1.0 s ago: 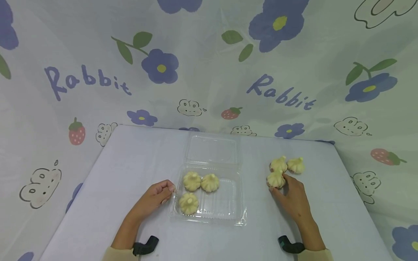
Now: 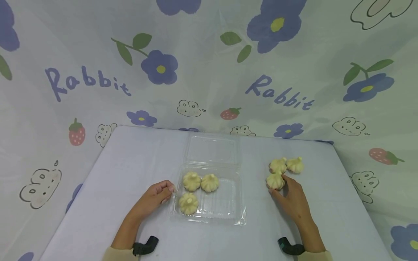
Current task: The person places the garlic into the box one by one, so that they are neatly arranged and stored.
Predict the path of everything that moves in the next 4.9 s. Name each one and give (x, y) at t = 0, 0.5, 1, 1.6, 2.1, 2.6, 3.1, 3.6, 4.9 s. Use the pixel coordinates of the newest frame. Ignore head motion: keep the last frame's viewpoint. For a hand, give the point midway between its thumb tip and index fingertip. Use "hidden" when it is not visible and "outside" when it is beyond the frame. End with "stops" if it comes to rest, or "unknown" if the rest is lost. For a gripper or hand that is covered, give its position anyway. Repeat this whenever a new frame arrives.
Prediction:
white garlic bulb: (275, 181) (276, 182) (276, 182) (276, 182) (275, 182) (268, 183) (252, 186) (233, 192) (209, 203)
right hand: (276, 185) (276, 185) (276, 185) (277, 184) (275, 184) (268, 186) (251, 190) (231, 195) (207, 205)

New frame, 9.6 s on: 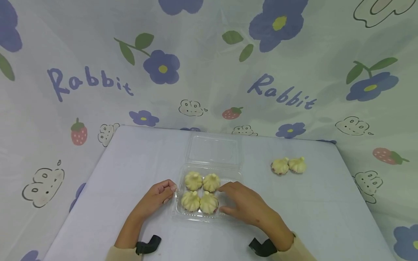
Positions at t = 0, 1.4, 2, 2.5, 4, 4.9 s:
right hand: (216, 203) (256, 181) (279, 173) (285, 170) (282, 169) (282, 170)

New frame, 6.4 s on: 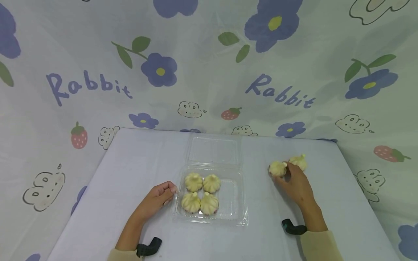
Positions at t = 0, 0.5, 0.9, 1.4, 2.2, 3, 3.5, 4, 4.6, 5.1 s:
white garlic bulb: (278, 170) (275, 170) (270, 171) (264, 173) (250, 179) (238, 181) (231, 182) (229, 183) (229, 183) (227, 185)
right hand: (279, 172) (275, 172) (270, 174) (264, 176) (249, 182) (237, 184) (230, 186) (227, 187) (227, 187) (224, 189)

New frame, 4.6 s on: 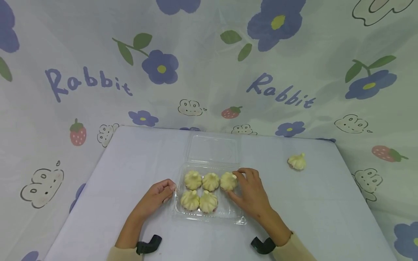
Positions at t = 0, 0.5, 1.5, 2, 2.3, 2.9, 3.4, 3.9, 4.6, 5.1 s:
right hand: (227, 185) (224, 187) (225, 190) (225, 188) (227, 186) (235, 179) (256, 176) (283, 168) (303, 163) (301, 163)

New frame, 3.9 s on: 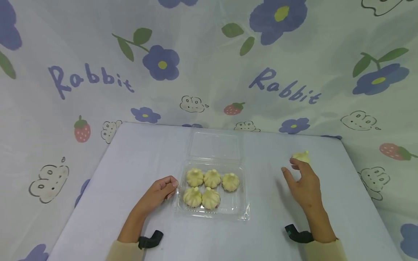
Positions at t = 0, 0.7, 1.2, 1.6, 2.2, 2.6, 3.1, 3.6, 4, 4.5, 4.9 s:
white garlic bulb: (301, 157) (301, 157) (301, 157) (301, 159) (300, 160) (299, 160) (298, 160) (296, 160) (292, 164) (283, 167) (278, 170)
right hand: (286, 166) (307, 161) (304, 161) (301, 162) (300, 162) (299, 162) (300, 162) (298, 163) (294, 166) (285, 170) (279, 173)

